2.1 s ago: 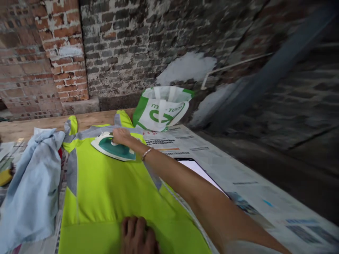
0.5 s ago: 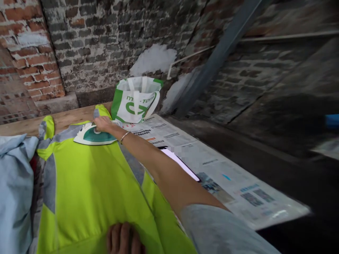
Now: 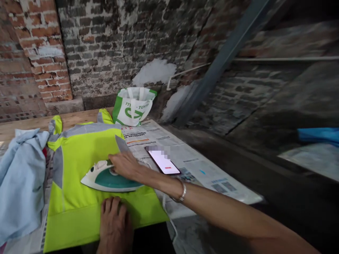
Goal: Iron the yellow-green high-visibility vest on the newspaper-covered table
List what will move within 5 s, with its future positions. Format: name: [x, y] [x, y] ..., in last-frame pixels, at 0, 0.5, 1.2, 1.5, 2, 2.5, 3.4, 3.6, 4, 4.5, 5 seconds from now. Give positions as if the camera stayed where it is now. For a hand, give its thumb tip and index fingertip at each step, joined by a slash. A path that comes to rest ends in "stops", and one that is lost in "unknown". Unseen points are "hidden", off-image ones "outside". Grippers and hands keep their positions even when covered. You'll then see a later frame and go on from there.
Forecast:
white and teal steam iron: [110, 178] [100, 146] [103, 176] [98, 161] [97, 136] [104, 178] [88, 153] [95, 171] [93, 189] [97, 152] [99, 141]
left hand: [120, 211]/[127, 207] [123, 211]/[129, 208] [122, 213]/[126, 210] [122, 214]/[127, 211] [127, 215]/[130, 211] [124, 215]/[128, 213] [125, 215]/[128, 213] [124, 214]/[127, 214] [120, 212]/[125, 211] [122, 211]/[128, 207] [122, 209]/[127, 205]
right hand: [113, 164]/[111, 162] [102, 138]/[102, 136] [104, 165]/[104, 162] [99, 151]/[98, 148] [98, 131]/[99, 127] [105, 167]/[104, 165] [88, 144]/[87, 142] [95, 162]/[96, 159] [97, 176]/[96, 175] [100, 144]/[98, 141] [93, 135]/[97, 134]

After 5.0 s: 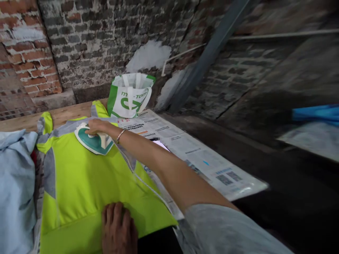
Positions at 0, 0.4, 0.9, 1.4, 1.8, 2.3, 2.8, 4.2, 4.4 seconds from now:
white and teal steam iron: [94, 139] [111, 174] [101, 146] [102, 147] [101, 181] [103, 193] [109, 192] [99, 176] [86, 163]
left hand: [125, 218]/[130, 212] [122, 218]/[128, 215] [122, 220]/[128, 212] [123, 220]/[129, 213] [104, 237]/[111, 229] [106, 236]/[111, 229] [109, 237]/[111, 228] [102, 237]/[109, 224] [103, 235]/[109, 223]
right hand: [86, 133]/[91, 132] [96, 158]/[107, 161] [92, 130]/[97, 132] [91, 139]/[97, 140] [94, 176]/[100, 169] [94, 193]/[100, 181] [101, 196]/[107, 183] [86, 169]/[95, 163] [73, 158]/[82, 151]

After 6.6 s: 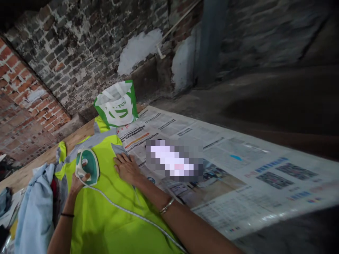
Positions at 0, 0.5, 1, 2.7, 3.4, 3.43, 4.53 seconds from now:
white and teal steam iron: hidden [97, 175] [103, 159] hidden [75, 181] [75, 180] [90, 177]
right hand: [116, 166]/[114, 160] [118, 163]/[115, 158] [120, 163]/[116, 157] [126, 166]/[121, 161] [121, 170]/[121, 161] [121, 171]/[121, 161] [128, 165]/[123, 160]

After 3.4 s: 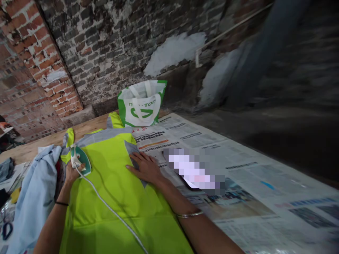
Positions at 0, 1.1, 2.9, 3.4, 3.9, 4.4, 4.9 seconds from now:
white and teal steam iron: [80, 162] [96, 163] [115, 148] [109, 188] [81, 198] [82, 165] [79, 178]
left hand: [83, 162]/[79, 159] [98, 168]/[93, 160] [121, 151]/[114, 145] [113, 205]/[108, 187] [84, 211]/[80, 194] [86, 166]/[81, 163] [82, 185]/[78, 176]
right hand: [128, 164]/[129, 156] [137, 160]/[132, 155] [136, 158]/[131, 152] [137, 160]/[133, 155] [138, 161]/[134, 155] [117, 181]/[116, 169] [120, 176]/[116, 167]

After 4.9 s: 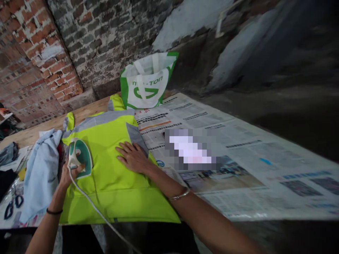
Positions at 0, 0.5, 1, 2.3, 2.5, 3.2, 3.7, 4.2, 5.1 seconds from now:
white and teal steam iron: [79, 159] [82, 161] [88, 169] [116, 143] [113, 133] [96, 153] [94, 147] [86, 142] [80, 145]
left hand: [83, 165]/[78, 157] [84, 170]/[79, 159] [92, 178]/[87, 164] [123, 151]/[117, 145] [115, 130]/[113, 130] [100, 160]/[95, 150] [97, 151]/[92, 145] [88, 142]/[85, 140] [82, 145]/[79, 143]
right hand: [118, 156]/[116, 148] [120, 157]/[118, 148] [143, 176]/[138, 161] [148, 175]/[139, 162] [149, 174]/[139, 162] [148, 174]/[140, 162] [148, 174]/[140, 162] [149, 174]/[140, 162] [144, 175]/[140, 162]

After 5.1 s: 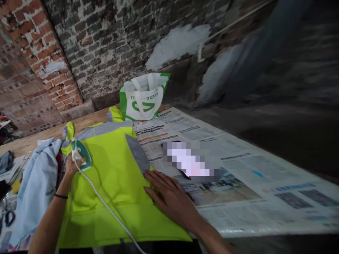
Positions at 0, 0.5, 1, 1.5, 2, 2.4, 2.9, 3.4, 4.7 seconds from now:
white and teal steam iron: [81, 156] [79, 184] [83, 189] [82, 194] [92, 176] [113, 182] [103, 189] [123, 186] [108, 178]
left hand: [83, 155]/[79, 154] [81, 192]/[76, 178] [87, 204]/[78, 184] [75, 216]/[74, 199] [85, 214]/[73, 197] [88, 213]/[69, 196] [86, 211]/[67, 196] [88, 213]/[69, 197] [122, 238]/[120, 216]
right hand: [147, 189]/[142, 175] [148, 190]/[141, 176] [96, 193]/[94, 180] [71, 191]/[77, 171] [86, 171]/[90, 160] [111, 176]/[114, 169] [100, 180]/[101, 172] [122, 175]/[123, 168] [108, 165]/[108, 163]

